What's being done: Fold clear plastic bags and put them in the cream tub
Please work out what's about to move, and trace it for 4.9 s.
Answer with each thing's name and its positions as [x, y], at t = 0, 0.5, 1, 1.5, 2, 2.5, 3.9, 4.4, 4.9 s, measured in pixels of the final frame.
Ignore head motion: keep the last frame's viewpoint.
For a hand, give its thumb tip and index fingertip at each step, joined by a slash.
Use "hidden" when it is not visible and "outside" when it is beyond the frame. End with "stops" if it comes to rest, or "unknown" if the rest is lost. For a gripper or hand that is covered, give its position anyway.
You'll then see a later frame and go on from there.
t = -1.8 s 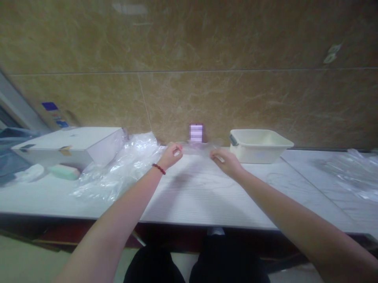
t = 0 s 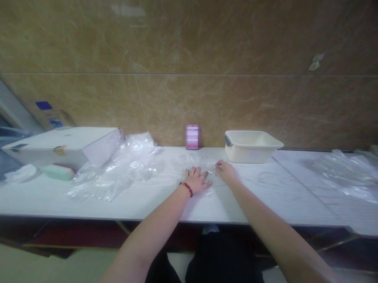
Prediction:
clear plastic bag: [200, 169] [199, 171] [198, 172] [198, 173] [199, 174] [198, 175] [191, 176] [192, 176] [192, 173]
left hand: [212, 184]/[208, 173] [201, 166]/[202, 164] [201, 169]/[201, 172] [199, 175]/[199, 171] [198, 175]/[198, 171] [195, 172]/[196, 169] [173, 169]/[169, 174] [177, 169]/[176, 166] [177, 169]/[181, 166]
right hand: [217, 166]/[217, 166] [211, 170]/[211, 162] [207, 171]/[206, 167] [208, 175]/[206, 172] unknown

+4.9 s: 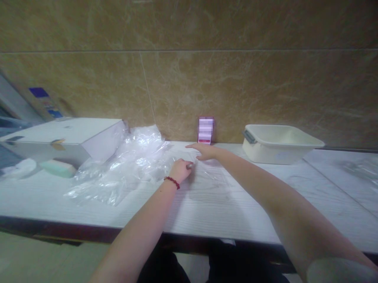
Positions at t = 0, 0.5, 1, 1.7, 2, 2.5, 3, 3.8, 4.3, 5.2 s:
left hand: [189, 168]/[192, 164] [191, 165]/[190, 163] [193, 168]/[193, 163] [193, 167]/[193, 162] [194, 169]/[194, 163] [194, 168]/[194, 163] [194, 169]/[193, 163] [194, 167]/[194, 161] [195, 168]/[195, 164] [197, 202]/[201, 179]
right hand: [198, 158]/[186, 148] [202, 162]/[198, 162] [204, 165]/[202, 167] [208, 166]/[203, 164] [208, 166]/[205, 165] [215, 161]/[211, 156] [215, 164]/[212, 159] [216, 163]/[213, 160] [220, 157]/[217, 154] [226, 198]/[222, 196]

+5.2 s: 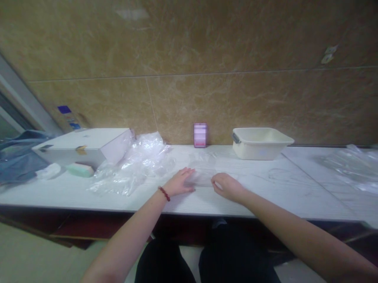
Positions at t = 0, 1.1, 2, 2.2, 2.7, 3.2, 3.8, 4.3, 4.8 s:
left hand: [193, 191]/[196, 174] [192, 165]/[192, 168] [188, 168]/[185, 164] [188, 170]/[185, 166] [185, 168]/[182, 164] [186, 164]/[180, 162] [189, 173]/[183, 165] [189, 177]/[186, 167] [188, 160]/[188, 157]
right hand: [215, 186]/[212, 185] [210, 166]/[211, 167] [209, 164]/[210, 166] [209, 164]/[210, 166] [210, 164]/[212, 165] [210, 159]/[210, 160] stops

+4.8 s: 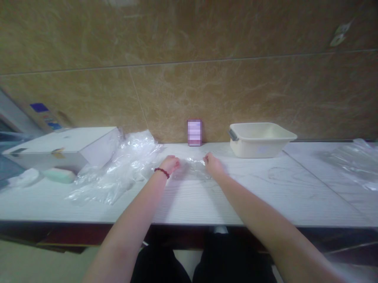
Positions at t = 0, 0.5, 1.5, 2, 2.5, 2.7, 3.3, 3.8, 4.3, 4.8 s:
clear plastic bag: [190, 167] [194, 165] [198, 165] [202, 164] [202, 164] [201, 164] [201, 167] [199, 165] [199, 168] [197, 157]
left hand: [180, 160]/[180, 156] [189, 162]/[190, 157] [206, 177]/[202, 166] [208, 179]/[207, 169] [208, 179]/[209, 170] [207, 179]/[208, 169] [207, 180]/[204, 162] [202, 173]/[205, 167] [202, 178]/[201, 165] [189, 159]/[195, 159]
right hand: [205, 159]/[205, 159] [205, 160]/[205, 159] [208, 159]/[208, 158] [217, 159]/[215, 157] [217, 156]/[216, 154] [215, 155]/[213, 153] [208, 158]/[211, 152] [210, 157]/[213, 153] [210, 178]/[209, 177] [212, 150]/[212, 144]

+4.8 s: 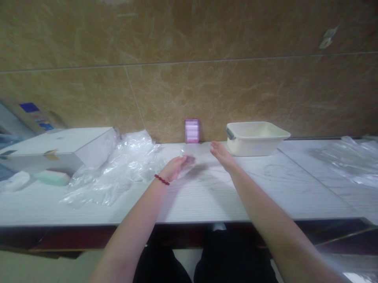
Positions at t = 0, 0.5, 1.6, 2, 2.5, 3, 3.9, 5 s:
clear plastic bag: [196, 156] [192, 168] [195, 165] [196, 165] [198, 164] [196, 163] [194, 170] [196, 171]
left hand: [188, 158]/[194, 158] [184, 160]/[190, 159] [185, 164]/[188, 156] [180, 156]/[186, 154] [189, 161]/[191, 160] [193, 161]/[192, 155] [187, 168]/[188, 161] [196, 173]/[196, 165]
right hand: [210, 149]/[210, 143] [201, 163]/[199, 164] [205, 158]/[202, 157] [206, 154]/[209, 157] [208, 155]/[209, 155] [204, 154]/[205, 155] [194, 175]/[193, 166] [198, 172]/[195, 164]

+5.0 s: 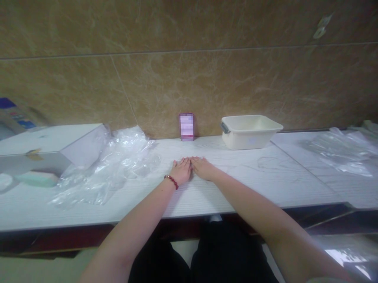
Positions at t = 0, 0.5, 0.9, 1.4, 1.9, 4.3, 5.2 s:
clear plastic bag: [191, 166] [190, 166] [191, 164] [193, 161] [190, 156] hidden hidden
clear plastic bag: hidden hidden hidden hidden hidden [151, 161] [165, 158]
left hand: [191, 168]/[191, 160] [188, 170]/[186, 161] [183, 168]/[182, 165] [185, 164]/[183, 160] [184, 154]/[183, 156] [148, 159]/[148, 160] [158, 151]/[159, 154]
right hand: [193, 167]/[190, 159] [193, 167]/[194, 158] [200, 161]/[202, 155] [202, 155]/[201, 156] [197, 152]/[196, 155] unknown

